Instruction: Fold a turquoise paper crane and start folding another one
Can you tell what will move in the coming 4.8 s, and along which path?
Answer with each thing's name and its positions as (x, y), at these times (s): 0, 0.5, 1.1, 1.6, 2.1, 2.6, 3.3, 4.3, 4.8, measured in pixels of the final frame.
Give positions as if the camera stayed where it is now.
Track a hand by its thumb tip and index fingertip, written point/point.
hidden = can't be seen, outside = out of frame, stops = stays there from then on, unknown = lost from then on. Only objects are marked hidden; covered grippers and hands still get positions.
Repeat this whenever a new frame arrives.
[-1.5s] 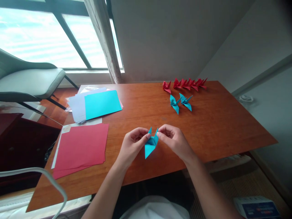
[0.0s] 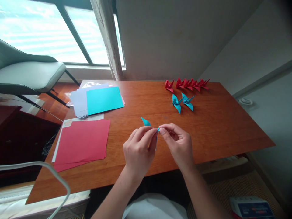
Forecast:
turquoise paper crane: (148, 125) (151, 125) (155, 127) (158, 130) (162, 138) (162, 156) (161, 157) (161, 156) (162, 153)
left hand: (155, 134)/(158, 132) (156, 132)/(159, 130) (158, 133)/(160, 132) (158, 133)/(161, 131) (161, 135)/(163, 135) (168, 146)/(165, 147) (168, 146)/(165, 148) (169, 145)/(166, 146) (170, 143)/(167, 144)
right hand: (161, 129)/(159, 130) (163, 130)/(161, 130) (165, 132)/(163, 132) (165, 131)/(164, 130) (167, 135)/(164, 134) (172, 140)/(169, 142) (170, 149)/(172, 144) (171, 144)/(172, 141) (170, 141)/(170, 138)

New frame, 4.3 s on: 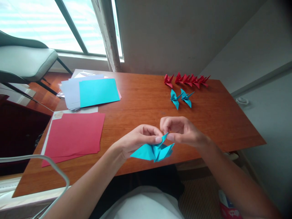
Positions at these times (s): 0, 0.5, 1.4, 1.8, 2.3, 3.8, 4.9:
turquoise paper crane: (155, 152) (157, 149) (157, 146) (158, 146) (158, 146) (158, 144) (157, 139)
left hand: (165, 141)/(161, 142) (166, 139)/(162, 140) (169, 138)/(161, 140) (167, 137)/(161, 139) (165, 138)/(161, 140) (166, 139)/(159, 140) (166, 131)/(159, 132)
right hand: (167, 140)/(168, 138) (166, 138)/(166, 135) (163, 135)/(163, 134) (163, 133)/(163, 133) (166, 138)/(163, 133) (163, 136)/(164, 134) (161, 128)/(163, 130)

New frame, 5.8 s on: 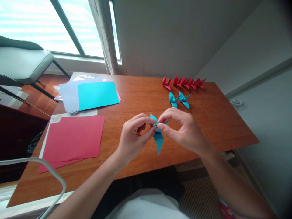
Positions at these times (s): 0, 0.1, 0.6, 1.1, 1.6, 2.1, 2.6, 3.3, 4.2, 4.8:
left hand: (158, 126)/(158, 127) (158, 126)/(158, 127) (153, 124)/(153, 128) (161, 132)/(160, 126) (159, 128)/(160, 128) (160, 133)/(164, 134) (160, 132)/(162, 132) (160, 132)/(161, 134) (161, 132)/(161, 134) (164, 131)/(161, 132)
right hand: (158, 126)/(160, 127) (158, 126)/(160, 127) (160, 128)/(162, 130) (160, 127)/(162, 128) (161, 126)/(161, 127) (165, 134)/(165, 135) (164, 130)/(165, 132) (164, 132)/(162, 136) (163, 127)/(164, 130) (161, 125)/(163, 129)

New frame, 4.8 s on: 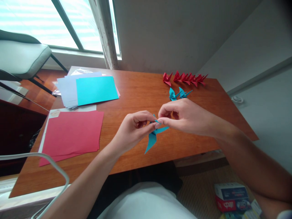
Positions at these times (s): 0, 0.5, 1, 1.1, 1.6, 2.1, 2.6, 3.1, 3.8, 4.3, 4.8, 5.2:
left hand: (162, 126)/(159, 127) (163, 127)/(160, 127) (162, 126)/(159, 127) (162, 126)/(159, 127) (161, 125)/(161, 126) (163, 128)/(162, 129) (163, 127)/(161, 129) (163, 128)/(162, 131) (159, 126)/(161, 131) (159, 125)/(160, 129) (160, 125)/(160, 131) (156, 121)/(157, 124)

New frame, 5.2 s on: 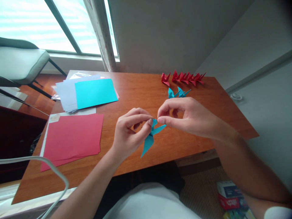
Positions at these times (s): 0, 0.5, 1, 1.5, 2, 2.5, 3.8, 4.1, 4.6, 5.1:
turquoise paper crane: (151, 134) (151, 127) (152, 128) (153, 127) (153, 129) (153, 131) (153, 120) (153, 113) stops

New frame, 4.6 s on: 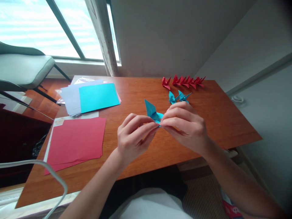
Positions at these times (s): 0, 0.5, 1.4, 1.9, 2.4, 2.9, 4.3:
turquoise paper crane: (155, 117) (155, 117) (156, 121) (159, 131) (161, 133) (162, 132) (162, 130)
left hand: (157, 128)/(160, 128) (155, 126)/(159, 128) (154, 127)/(157, 128) (158, 125)/(156, 124) (160, 125)/(157, 128) (160, 124)/(157, 127) (161, 122)/(157, 123)

